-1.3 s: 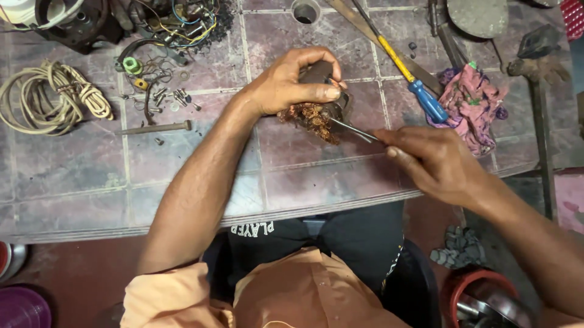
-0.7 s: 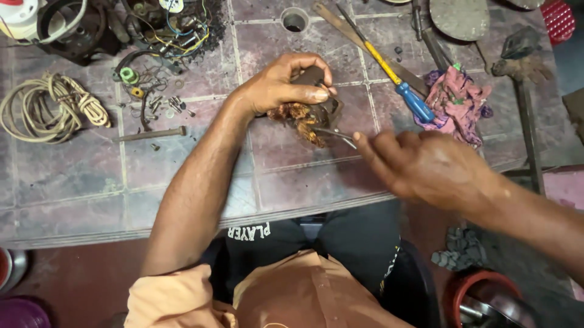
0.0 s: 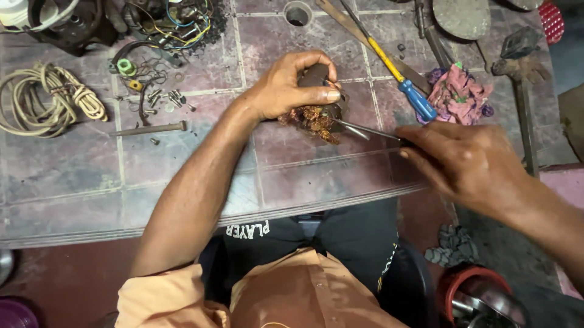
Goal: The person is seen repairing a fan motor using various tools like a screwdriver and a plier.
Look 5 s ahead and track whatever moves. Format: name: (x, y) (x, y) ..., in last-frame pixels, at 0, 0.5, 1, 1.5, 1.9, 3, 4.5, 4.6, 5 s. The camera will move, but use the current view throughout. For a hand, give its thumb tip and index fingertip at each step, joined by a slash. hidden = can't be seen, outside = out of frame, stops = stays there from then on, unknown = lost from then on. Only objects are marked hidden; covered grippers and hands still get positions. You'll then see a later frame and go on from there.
fan motor with copper windings: (314, 104) (322, 116) (312, 110) (314, 112) (317, 122) (331, 91) stops
black-handled screwdriver: (394, 138) (385, 143) (397, 145) (381, 138) (344, 144) (376, 147) (372, 126) (368, 134) (360, 145)
left hand: (335, 97)/(330, 81) (338, 129)/(343, 99) (330, 112)/(333, 89) (337, 111)/(336, 93) (338, 123)/(342, 107) (337, 69)/(323, 50) (332, 71)/(326, 75) (328, 65)/(323, 70) (330, 64)/(323, 70)
right hand: (406, 152)/(403, 134) (401, 151)/(390, 137) (422, 161)/(410, 139) (410, 156)/(393, 128) (357, 155)/(356, 138) (379, 163)/(381, 142) (377, 141)/(375, 125) (376, 150)/(374, 129) (365, 160)/(360, 134)

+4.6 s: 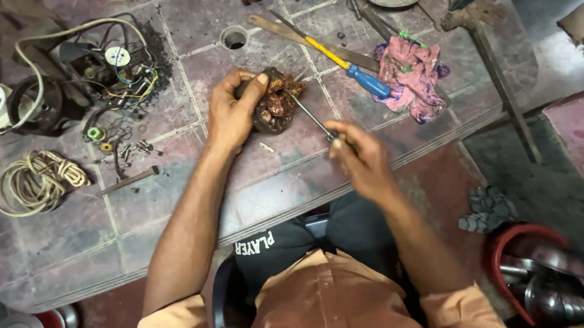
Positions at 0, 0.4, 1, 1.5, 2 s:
fan motor with copper windings: (273, 100) (275, 99) (276, 114) (265, 125) (260, 125)
black-handled screwdriver: (325, 130) (317, 144) (360, 148) (345, 155) (332, 146)
left hand: (264, 79)/(264, 85) (265, 78)/(264, 84) (272, 94)/(272, 90) (268, 105)/(269, 94) (263, 91)/(265, 96)
right hand: (336, 143)/(329, 124) (325, 156)/(315, 133) (365, 168)/(363, 143) (357, 166)/(358, 151) (343, 156)/(342, 139)

